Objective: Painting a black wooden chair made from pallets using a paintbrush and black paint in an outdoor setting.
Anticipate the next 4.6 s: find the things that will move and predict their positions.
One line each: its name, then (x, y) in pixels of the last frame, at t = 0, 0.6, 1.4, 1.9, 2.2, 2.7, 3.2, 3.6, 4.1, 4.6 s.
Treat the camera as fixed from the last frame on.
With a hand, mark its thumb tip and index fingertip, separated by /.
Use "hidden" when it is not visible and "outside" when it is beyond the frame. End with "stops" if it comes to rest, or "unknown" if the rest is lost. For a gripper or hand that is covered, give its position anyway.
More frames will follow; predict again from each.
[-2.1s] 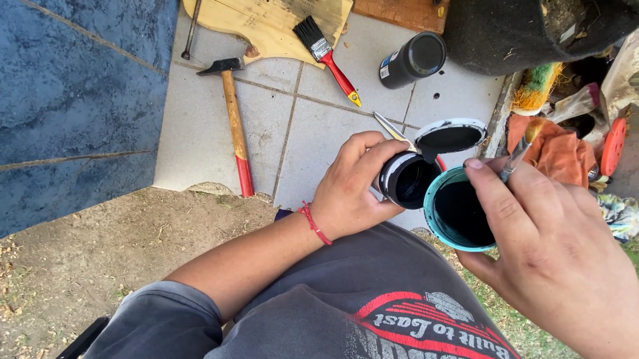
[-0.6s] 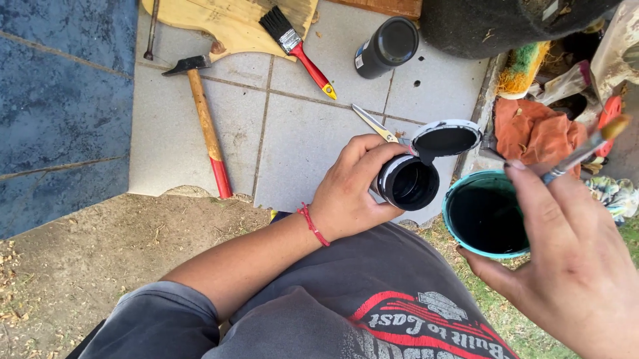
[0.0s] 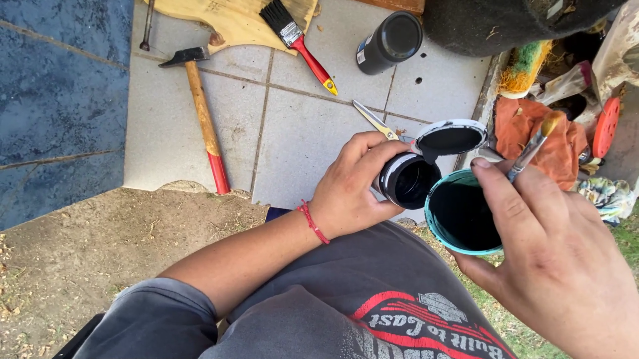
black paint jar with white flip lid: (408, 181) (408, 176) (417, 179) (406, 173) (354, 171) (252, 204) (214, 217) (258, 203) (289, 200) (335, 172)
teal plastic cup: (466, 212) (467, 207) (473, 209) (505, 202) (492, 116) (475, 79) stops
thin artist paintbrush with golden bristles: (512, 176) (513, 168) (517, 172) (580, 176) (556, 105) (518, 58) (518, 58) (510, 71) (512, 72) (555, 86)
left hand: (406, 199)/(410, 146) (405, 195)/(408, 144) (413, 198)/(420, 145) (403, 192)/(406, 142) (373, 191)/(351, 141) (287, 216)/(236, 182) (248, 227)/(194, 198) (286, 219)/(246, 178) (315, 220)/(282, 174) (354, 198)/(331, 144)
right hand: (461, 261)/(488, 163) (460, 247)/(485, 154) (464, 251)/(492, 162) (475, 232)/(563, 157) (463, 132)/(542, 90) (456, 103)/(522, 76) (470, 112)/(470, 110) (502, 65)/(501, 69) (497, 72)/(486, 81) (578, 80)/(560, 83)

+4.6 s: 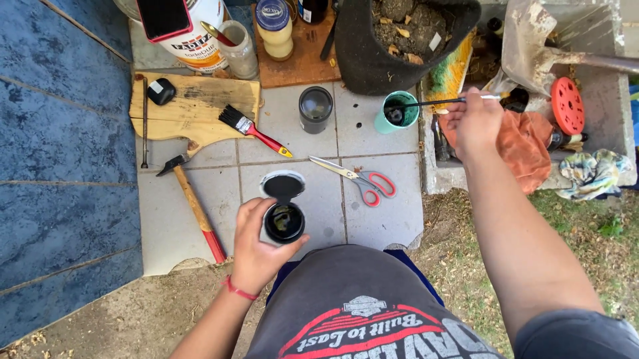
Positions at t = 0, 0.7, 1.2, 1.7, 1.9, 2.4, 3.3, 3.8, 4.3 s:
black paint jar with white flip lid: (284, 222) (349, 206) (346, 239) (348, 250) (351, 251) (347, 261) (353, 262) stops
thin artist paintbrush with golden bristles: (451, 101) (424, 253) (358, 274) (351, 298) (352, 319) (346, 326) (325, 312) (319, 320) (332, 293)
left hand: (306, 239)/(274, 201) (363, 227)/(345, 179) (357, 259)/(345, 213) (363, 267)/(349, 223) (362, 269)/(350, 228) (359, 278)/(344, 228) (363, 283)/(358, 225) (363, 284)/(356, 233) (360, 277)/(353, 230)
right hand: (474, 89)/(462, 95) (431, 241)/(424, 229) (364, 271)/(364, 258) (363, 290)/(361, 277) (369, 306)/(370, 293) (370, 320)/(369, 306) (351, 307)/(347, 292) (354, 319)/(357, 307) (368, 300)/(371, 287)

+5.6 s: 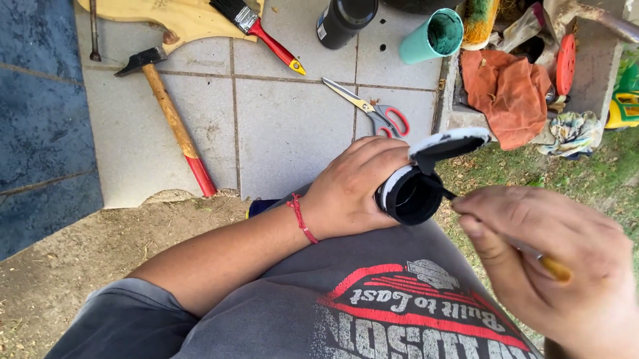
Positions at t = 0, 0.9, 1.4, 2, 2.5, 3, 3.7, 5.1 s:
black paint jar with white flip lid: (407, 194) (406, 198) (406, 199) (397, 197) (396, 194) stops
thin artist paintbrush with golden bristles: (494, 229) (496, 233) (492, 231) (482, 247) (484, 243) (484, 249) (486, 236) (473, 238)
left hand: (415, 214)/(412, 158) (413, 220)/(412, 165) (415, 218)/(413, 164) (405, 214)/(403, 161) (403, 211)/(401, 157) (406, 206)/(401, 158) (403, 208)/(399, 155) (402, 211)/(398, 156)
right hand: (462, 233)/(457, 222) (467, 233)/(461, 227) (464, 226)/(457, 218) (455, 239)/(447, 228) (456, 234)/(447, 223) (461, 237)/(450, 228) (472, 227)/(464, 221) (445, 230)/(442, 228)

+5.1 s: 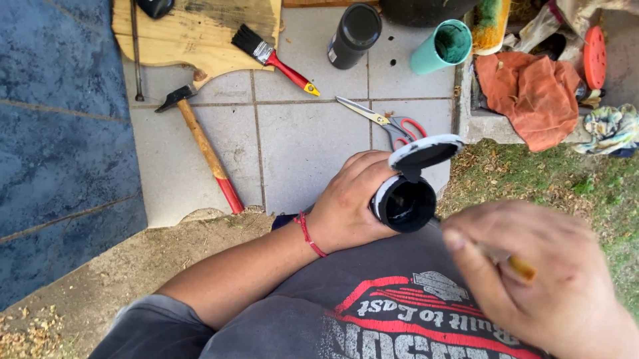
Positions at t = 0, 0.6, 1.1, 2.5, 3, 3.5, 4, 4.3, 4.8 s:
black paint jar with white flip lid: (402, 202) (407, 202) (405, 202) (367, 192) (367, 183) (388, 198) (427, 207) (492, 206) (563, 226)
thin artist paintbrush with golden bristles: (473, 242) (463, 256) (474, 244) (422, 222) (419, 216) (456, 224) (519, 232) outside outside
left hand: (413, 220)/(404, 167) (413, 220)/(408, 168) (412, 218)/(406, 165) (373, 213)/(362, 165) (377, 211)/(364, 164) (398, 216)/(388, 170) (441, 223)/(426, 171) (502, 220)/(486, 168) (579, 234)/(557, 197)
right hand: (445, 235)/(444, 233) (440, 256)/(437, 248) (449, 237)/(446, 236) (408, 224)/(403, 216) (408, 217)/(408, 215) (427, 234)/(425, 226) (486, 238)/(480, 228) (604, 258)/(595, 251) outside

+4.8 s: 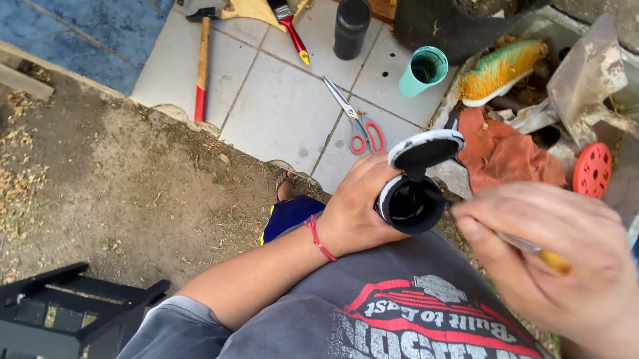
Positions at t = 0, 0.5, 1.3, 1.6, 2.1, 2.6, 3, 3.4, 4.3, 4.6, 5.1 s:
black paint jar with white flip lid: (409, 203) (439, 218) (443, 209) (407, 196) (320, 133) (292, 121) (287, 119) (285, 126) (272, 118) (271, 114) (272, 109)
thin artist paintbrush with golden bristles: (489, 229) (544, 252) (528, 232) (492, 222) (350, 164) (302, 133) (272, 122) (290, 121) (263, 133) (272, 107) (262, 112)
left hand: (422, 221)/(412, 169) (451, 234)/(439, 185) (457, 231)/(446, 182) (418, 208)/(408, 159) (326, 147)/(329, 100) (294, 139)/(306, 89) (287, 132)/(300, 90) (283, 144)/(294, 94) (272, 134)/(281, 89) (272, 130)/(281, 85) (274, 126)/(283, 81)
right hand: (454, 227)/(449, 221) (509, 250)/(505, 246) (495, 239)/(489, 229) (466, 210)/(475, 210) (332, 142)/(352, 167) (293, 110)/(305, 145) (254, 101)/(269, 143) (273, 104)/(293, 144) (245, 109)/(268, 150) (248, 91)/(270, 127) (246, 96)/(266, 126)

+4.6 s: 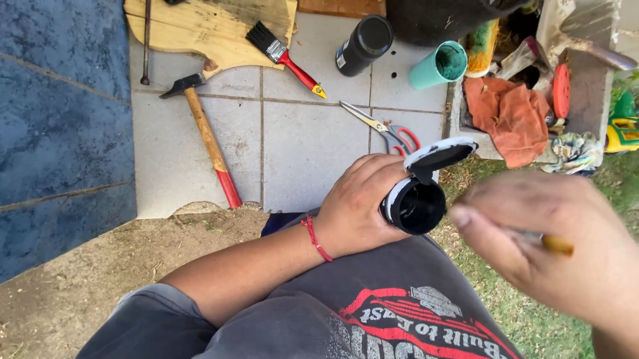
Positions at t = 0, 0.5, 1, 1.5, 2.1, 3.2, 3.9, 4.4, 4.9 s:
black paint jar with white flip lid: (413, 205) (409, 198) (411, 196) (419, 200) (419, 201) (328, 153) (330, 153) (361, 193) (374, 219)
thin artist paintbrush with golden bristles: (494, 229) (479, 236) (484, 230) (498, 237) (507, 239) (347, 165) (358, 158) (408, 213) (428, 272)
left hand: (420, 219)/(411, 173) (419, 214)/(411, 167) (420, 214)/(413, 167) (425, 218)/(419, 173) (422, 216)/(420, 166) (339, 172)/(325, 137) (338, 174)/(330, 138) (364, 208)/(361, 167) (378, 240)/(376, 190)
right hand: (455, 221)/(479, 240) (451, 225)/(476, 242) (451, 217)/(476, 242) (470, 224)/(491, 247) (474, 226)/(493, 250) (345, 167)/(361, 176) (357, 159)/(370, 171) (395, 210)/(415, 223) (414, 268)/(436, 280)

